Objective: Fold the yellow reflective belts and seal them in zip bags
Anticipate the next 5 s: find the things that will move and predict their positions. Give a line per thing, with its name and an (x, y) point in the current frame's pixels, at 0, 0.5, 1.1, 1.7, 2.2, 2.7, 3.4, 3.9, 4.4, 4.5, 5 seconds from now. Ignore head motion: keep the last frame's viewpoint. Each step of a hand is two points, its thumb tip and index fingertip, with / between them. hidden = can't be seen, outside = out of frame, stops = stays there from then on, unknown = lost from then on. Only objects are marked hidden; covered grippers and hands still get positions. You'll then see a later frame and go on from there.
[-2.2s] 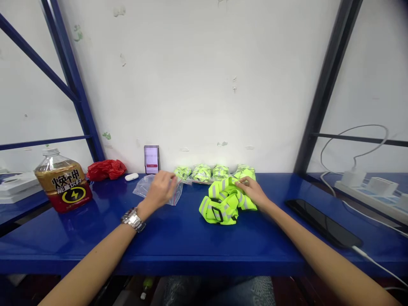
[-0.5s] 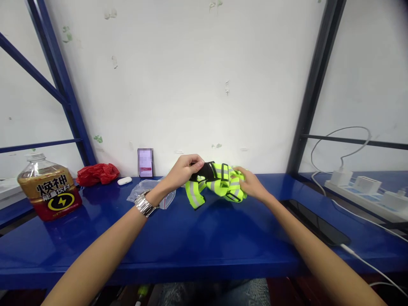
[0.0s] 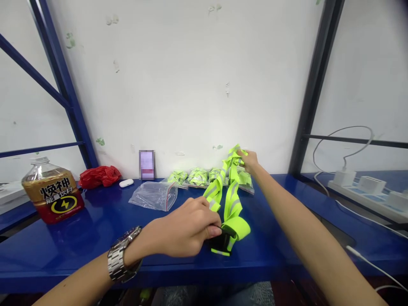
yellow reflective belt with black buckle: (227, 200) (214, 181) (208, 184) (207, 184) (208, 183) (208, 183) (209, 185) (209, 184) (210, 188) stops
left hand: (221, 231)/(215, 241) (213, 194)/(209, 195) (202, 192)/(200, 200) (204, 191)/(201, 199) (204, 192)/(201, 199) (204, 192)/(202, 199) (195, 186)/(193, 194) (194, 185)/(193, 193) (198, 186)/(195, 194) stops

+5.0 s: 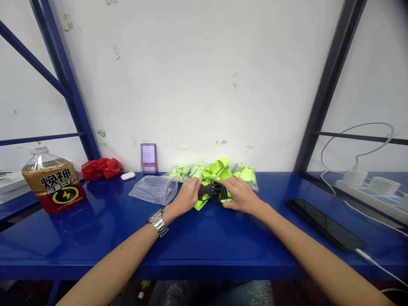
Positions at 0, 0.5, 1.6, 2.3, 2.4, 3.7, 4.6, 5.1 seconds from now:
yellow reflective belt with black buckle: (212, 184) (213, 184) (217, 180) (224, 176) (224, 176) (213, 187) (210, 180) (211, 189)
left hand: (201, 182)/(199, 190) (204, 182)/(206, 182) (209, 171)/(208, 172) (217, 177)/(216, 174) (218, 179)/(217, 176) (225, 212)/(222, 197) (222, 205)/(225, 196) (219, 206)/(218, 198)
right hand: (226, 199)/(217, 183) (220, 202)/(213, 184) (223, 194)/(219, 182) (229, 176)/(226, 174) (232, 176)/(231, 173) (216, 197)/(219, 212) (205, 195)/(210, 192) (218, 184)/(227, 188)

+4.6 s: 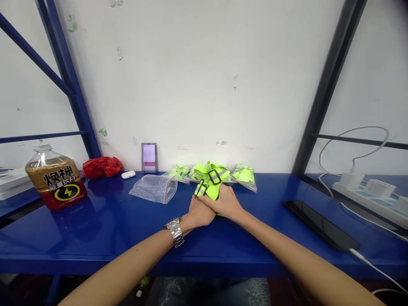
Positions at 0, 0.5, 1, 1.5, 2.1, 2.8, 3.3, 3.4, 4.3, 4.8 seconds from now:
yellow reflective belt with black buckle: (210, 180) (210, 188) (207, 186) (207, 184) (210, 185) (211, 187) (211, 189) (211, 188) (210, 185) (208, 186)
left hand: (221, 205)/(224, 196) (218, 205)/(217, 198) (218, 204)/(216, 200) (214, 203)/(212, 195) (215, 206)/(215, 207) (210, 215)/(215, 203) (202, 202)/(207, 208) (204, 200)/(205, 208) (209, 206)/(210, 202) (205, 208)/(207, 202)
right hand: (204, 195)/(210, 192) (217, 184)/(226, 188) (205, 194)/(208, 182) (209, 185)/(215, 179) (218, 185)/(218, 186) (216, 214)/(209, 203) (215, 199)/(215, 207) (215, 198)/(215, 207) (215, 195)/(216, 195) (213, 206)/(217, 204)

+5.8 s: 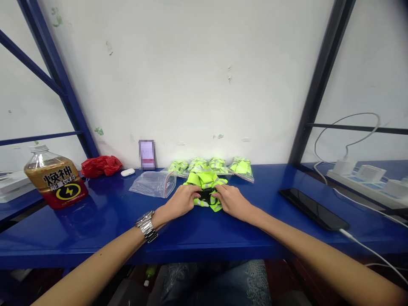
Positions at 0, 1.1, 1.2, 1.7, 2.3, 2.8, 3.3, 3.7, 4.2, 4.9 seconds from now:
yellow reflective belt with black buckle: (206, 189) (206, 184) (206, 184) (206, 184) (207, 182) (205, 180) (207, 196) (205, 195) (208, 192) (205, 190)
left hand: (196, 194)/(202, 195) (195, 191)/(199, 191) (193, 192)/(198, 192) (208, 202)/(202, 190) (204, 198)/(198, 195) (205, 196)/(201, 191) (205, 196)/(195, 203) (205, 192)/(195, 198) (210, 199)/(205, 199) (202, 201)/(204, 189)
right hand: (214, 193)/(216, 196) (206, 186)/(215, 187) (207, 186)/(216, 187) (207, 185)/(215, 185) (218, 197)/(214, 190) (213, 193)/(209, 188) (215, 193)/(219, 199) (211, 186)/(213, 187) (210, 181)/(213, 185) (212, 200)/(211, 187)

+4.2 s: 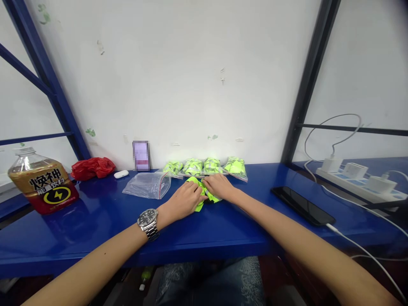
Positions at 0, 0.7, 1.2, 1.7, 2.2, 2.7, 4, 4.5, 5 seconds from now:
yellow reflective belt with black buckle: (202, 192) (199, 190) (203, 200) (202, 196) (202, 195) (202, 196) (206, 173) (203, 173) (203, 173)
left hand: (204, 199)/(199, 199) (196, 202)/(199, 190) (194, 186)/(193, 189) (194, 188)/(192, 188) (201, 193)/(194, 190) (201, 208)/(195, 191) (201, 183)/(202, 174) (214, 181)/(207, 167) (205, 184)/(198, 166)
right hand: (204, 181)/(208, 185) (206, 201)/(205, 187) (205, 184)/(208, 194) (202, 190)/(204, 184) (201, 203)/(198, 180) (205, 215)/(198, 176) (205, 168)/(206, 164) (215, 162)/(198, 162) (214, 159)/(196, 164)

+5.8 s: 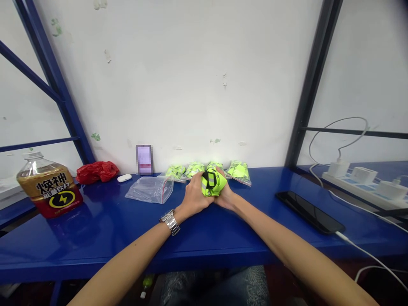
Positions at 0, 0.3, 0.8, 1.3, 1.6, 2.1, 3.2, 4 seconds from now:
yellow reflective belt with black buckle: (212, 182) (209, 179) (215, 198) (216, 197) (214, 195) (213, 187) (208, 190) (206, 197)
clear zip bag: (150, 189) (150, 189) (150, 189) (150, 189) (150, 189) (150, 189) (179, 189) (173, 193)
left hand: (212, 196)/(204, 173) (204, 193)/(202, 172) (200, 196)/(213, 185) (201, 196)/(214, 178) (207, 198)/(213, 175) (191, 199)/(194, 164) (192, 200)/(197, 177) (193, 206)/(206, 182)
right hand: (215, 167)/(203, 176) (217, 164)/(206, 175) (208, 200)/(205, 190) (206, 195)/(205, 185) (205, 191)/(205, 185) (210, 185)/(210, 177) (203, 190)/(206, 186) (197, 191)/(198, 188)

